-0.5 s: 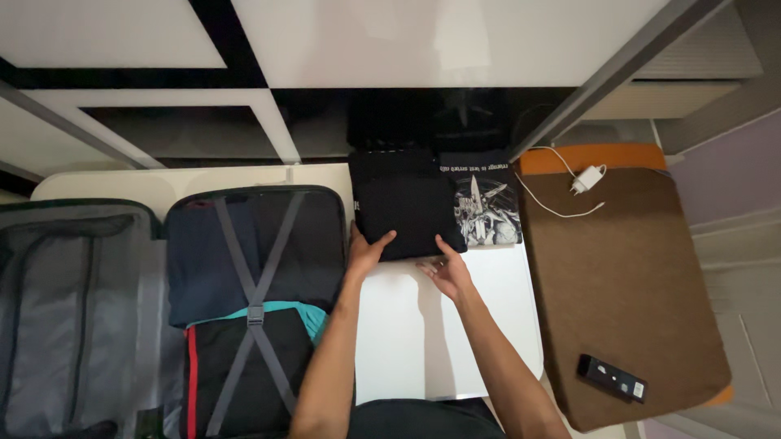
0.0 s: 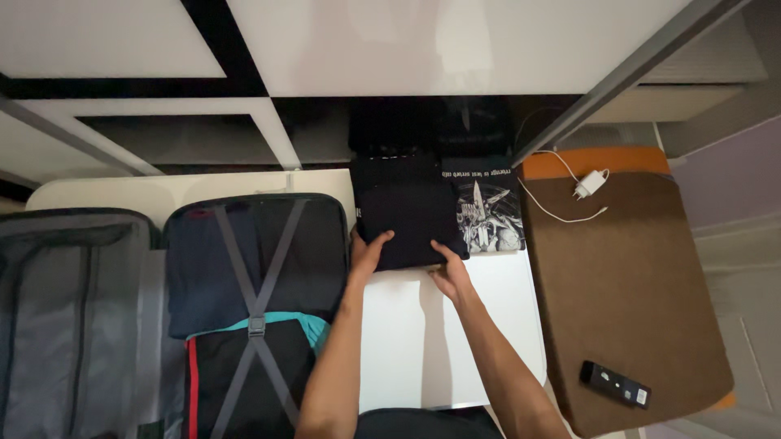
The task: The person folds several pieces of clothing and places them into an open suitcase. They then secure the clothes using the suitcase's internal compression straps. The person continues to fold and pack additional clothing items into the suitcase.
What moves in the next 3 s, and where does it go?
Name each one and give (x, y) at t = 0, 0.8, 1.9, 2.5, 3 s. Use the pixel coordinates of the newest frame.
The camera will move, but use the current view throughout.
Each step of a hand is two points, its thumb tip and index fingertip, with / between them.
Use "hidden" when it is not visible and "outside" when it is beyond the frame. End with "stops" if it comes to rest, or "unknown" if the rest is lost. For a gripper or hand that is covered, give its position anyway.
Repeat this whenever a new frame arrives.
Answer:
stack of folded dark clothes: (406, 215) (410, 290) (420, 296) (417, 287) (444, 301)
left hand: (391, 233)/(362, 219) (397, 314)/(354, 302) (403, 309)/(371, 304) (403, 289)/(359, 286) (426, 319)/(420, 306)
right hand: (433, 244)/(430, 241) (440, 326)/(445, 310) (455, 308)/(463, 298) (440, 283)/(441, 287) (466, 287)/(455, 289)

